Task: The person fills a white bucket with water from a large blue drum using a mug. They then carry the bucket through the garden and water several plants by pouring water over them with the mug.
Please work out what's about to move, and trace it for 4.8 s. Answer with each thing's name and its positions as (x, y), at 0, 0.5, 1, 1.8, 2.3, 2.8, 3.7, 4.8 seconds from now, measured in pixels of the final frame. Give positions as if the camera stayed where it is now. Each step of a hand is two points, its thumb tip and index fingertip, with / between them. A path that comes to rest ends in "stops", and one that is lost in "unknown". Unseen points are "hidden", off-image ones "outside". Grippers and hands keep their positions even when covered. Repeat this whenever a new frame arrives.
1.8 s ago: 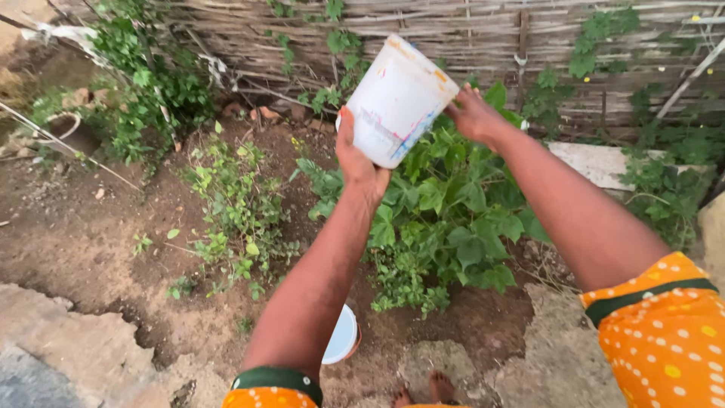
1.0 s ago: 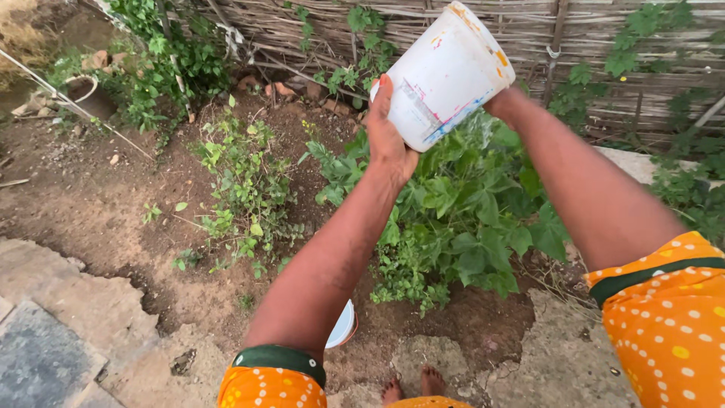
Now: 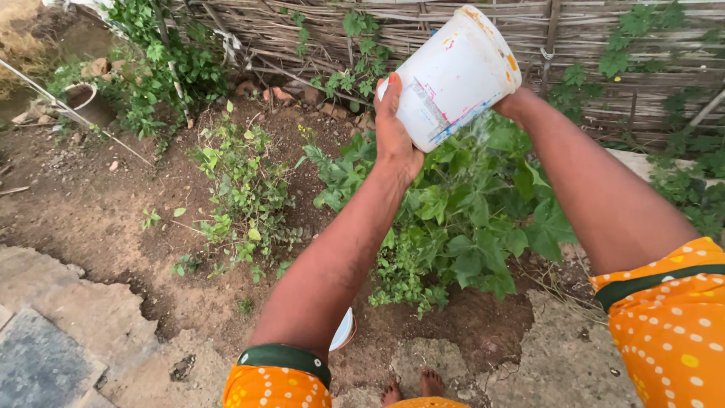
left hand: (390, 78)/(400, 72) (388, 71)/(395, 66) (387, 72)/(392, 66) (393, 68)/(396, 63) (396, 71)/(386, 66) (399, 67)/(384, 64) (397, 64)/(387, 62) (394, 62)/(374, 64)
right hand: (472, 88)/(470, 69) (472, 89)/(467, 73) (463, 91)/(459, 72) (463, 94)/(459, 79) (469, 95)/(465, 79) (470, 100)/(466, 81) (468, 99)/(465, 80) (463, 100)/(452, 85)

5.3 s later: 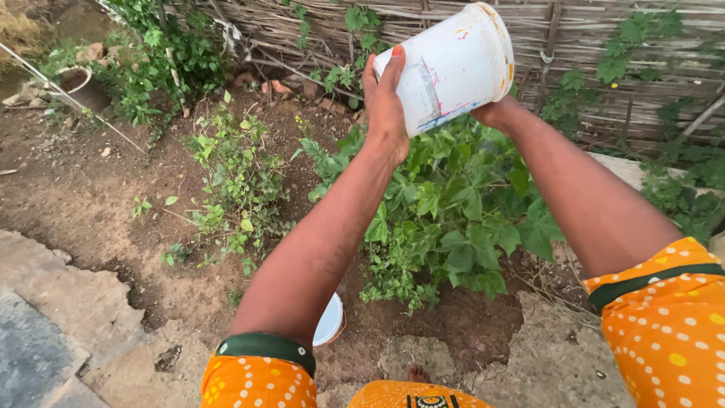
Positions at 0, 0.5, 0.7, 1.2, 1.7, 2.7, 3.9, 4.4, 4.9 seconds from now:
small white paint-stained plastic mug: (445, 69) (450, 73) (451, 73) (460, 66) (464, 67) (472, 72) (475, 73) (473, 74) (469, 76)
left hand: (396, 54)/(373, 57) (402, 59)/(378, 61) (403, 59)/(379, 60) (410, 48)/(383, 53) (417, 49)/(389, 51) (428, 51)/(395, 51) (439, 53)/(393, 47) (441, 54)/(393, 46) (447, 56)/(389, 44)
right hand: (460, 98)/(452, 80) (457, 91)/(447, 76) (458, 96)/(447, 84) (460, 96)/(451, 77) (463, 100)/(455, 81) (479, 83)/(466, 71) (475, 106)/(459, 88) (466, 104)/(456, 87) (459, 107)/(447, 91)

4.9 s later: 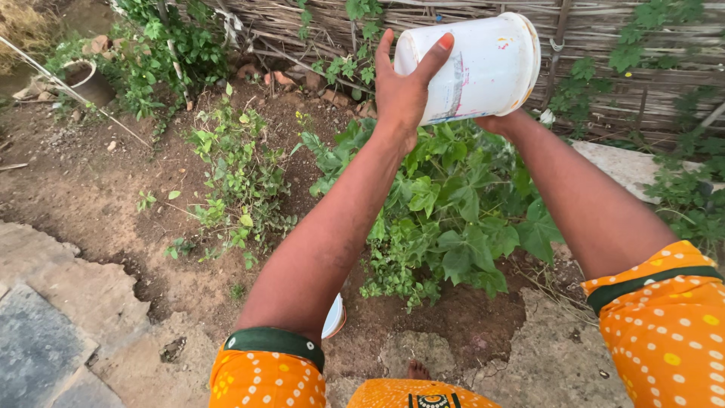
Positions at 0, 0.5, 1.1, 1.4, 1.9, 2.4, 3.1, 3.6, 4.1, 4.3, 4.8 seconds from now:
small white paint-stained plastic mug: (470, 68) (465, 71) (451, 77) (423, 91) (337, 131) (251, 191) (295, 223) (327, 275) (331, 302) (330, 306) (329, 316)
left hand: (447, 47)/(389, 35) (451, 53)/(387, 28) (443, 62)/(374, 36) (410, 77)/(351, 67) (298, 127)/(274, 144) (208, 198)/(219, 199) (254, 223)/(251, 222) (283, 272)/(278, 274) (306, 301)/(298, 300) (313, 307)/(302, 300) (312, 320)/(310, 314)
right hand: (461, 101)/(450, 84) (463, 85)/(451, 76) (460, 109)/(442, 95) (447, 126)/(437, 108) (383, 117)/(385, 106) (261, 185)/(274, 178) (296, 221)/(302, 214) (328, 274)/(334, 270) (336, 304)/(341, 296) (354, 307)/(363, 293) (361, 299)/(367, 298)

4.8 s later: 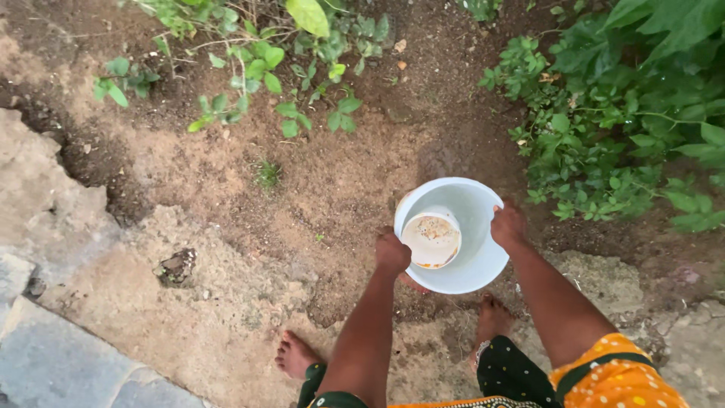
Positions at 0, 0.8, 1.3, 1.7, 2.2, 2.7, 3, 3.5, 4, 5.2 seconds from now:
small white paint-stained plastic mug: (432, 238) (244, 255) outside outside outside outside outside outside outside outside
white bucket with red handle: (452, 236) (258, 270) outside outside outside outside outside outside outside outside
left hand: (400, 247)/(392, 232) (196, 283)/(194, 277) outside outside outside outside outside outside outside outside
right hand: (493, 205)/(501, 201) (322, 167)/(348, 163) outside/(75, 38) outside outside outside outside outside outside outside

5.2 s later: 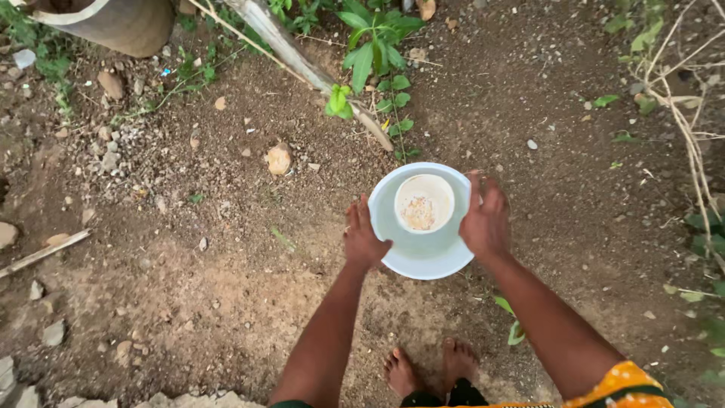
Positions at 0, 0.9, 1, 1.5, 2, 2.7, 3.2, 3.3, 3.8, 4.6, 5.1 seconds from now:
small white paint-stained plastic mug: (424, 204) (418, 227) (420, 228) (419, 227) (435, 223) (493, 233) hidden hidden hidden hidden hidden
white bucket with red handle: (424, 221) (406, 229) (406, 229) (406, 229) (406, 229) (406, 229) (406, 229) (406, 229) (406, 229) (406, 229) hidden
left hand: (389, 245)/(360, 198) (394, 269)/(370, 205) (394, 270)/(369, 206) (391, 270)/(365, 207) (392, 297)/(372, 241) (422, 326)/(375, 227) unknown
right hand: (472, 216)/(471, 181) (432, 220)/(446, 222) (433, 219)/(448, 223) (431, 224)/(444, 225) (435, 241)/(437, 234) (511, 287)/(501, 268) unknown

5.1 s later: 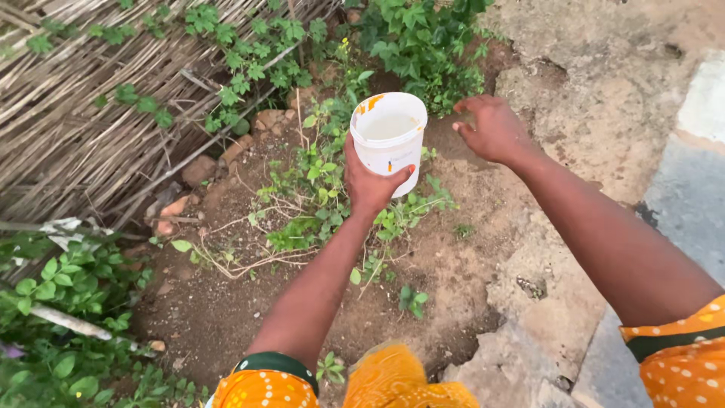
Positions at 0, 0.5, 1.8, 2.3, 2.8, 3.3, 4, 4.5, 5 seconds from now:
small white paint-stained plastic mug: (389, 142) (411, 76) outside outside outside outside outside stops
left hand: (412, 169)/(353, 128) (428, 107)/(376, 68) outside outside outside outside outside stops
right hand: (457, 127)/(461, 108) (481, 78)/(485, 58) outside outside outside outside outside outside outside

